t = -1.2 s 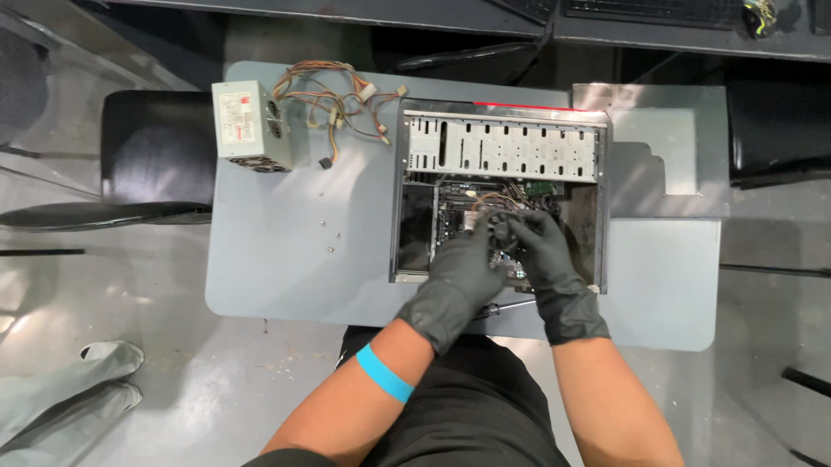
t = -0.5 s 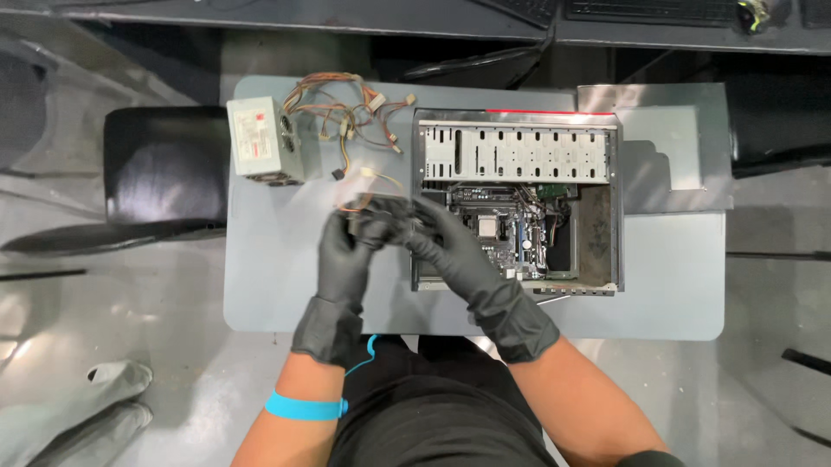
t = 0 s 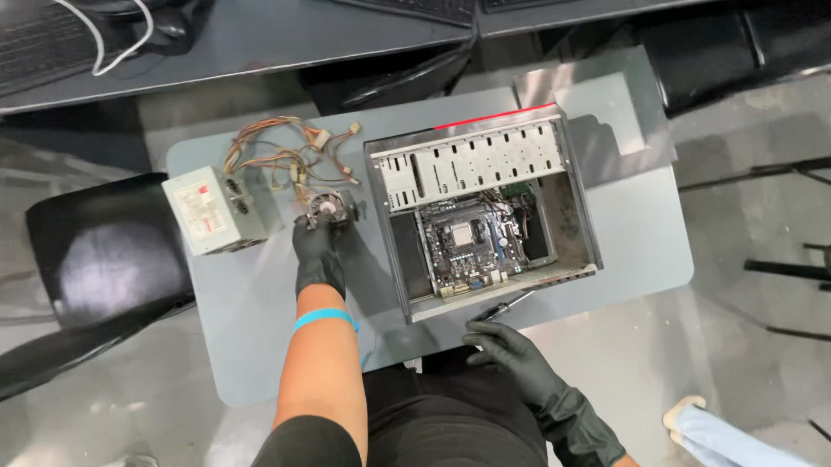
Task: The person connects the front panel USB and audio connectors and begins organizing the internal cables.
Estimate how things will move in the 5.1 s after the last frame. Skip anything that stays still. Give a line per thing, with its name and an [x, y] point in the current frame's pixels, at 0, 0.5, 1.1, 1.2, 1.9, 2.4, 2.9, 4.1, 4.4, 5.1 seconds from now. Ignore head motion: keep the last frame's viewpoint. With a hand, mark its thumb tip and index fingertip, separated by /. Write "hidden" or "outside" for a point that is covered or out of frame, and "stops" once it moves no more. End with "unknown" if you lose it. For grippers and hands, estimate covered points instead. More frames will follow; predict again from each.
left hand: [331, 213]/[322, 213] [326, 211]/[309, 235] [475, 325]/[471, 299] [472, 321]/[470, 299] [468, 318]/[467, 298] stops
right hand: [483, 352]/[470, 336] [503, 329]/[497, 309] [501, 272]/[489, 265] [496, 273]/[485, 266] [499, 266]/[503, 270] [497, 262]/[498, 267] [498, 263]/[502, 267] [486, 251]/[492, 242] [476, 249]/[481, 237] [465, 251]/[467, 247]

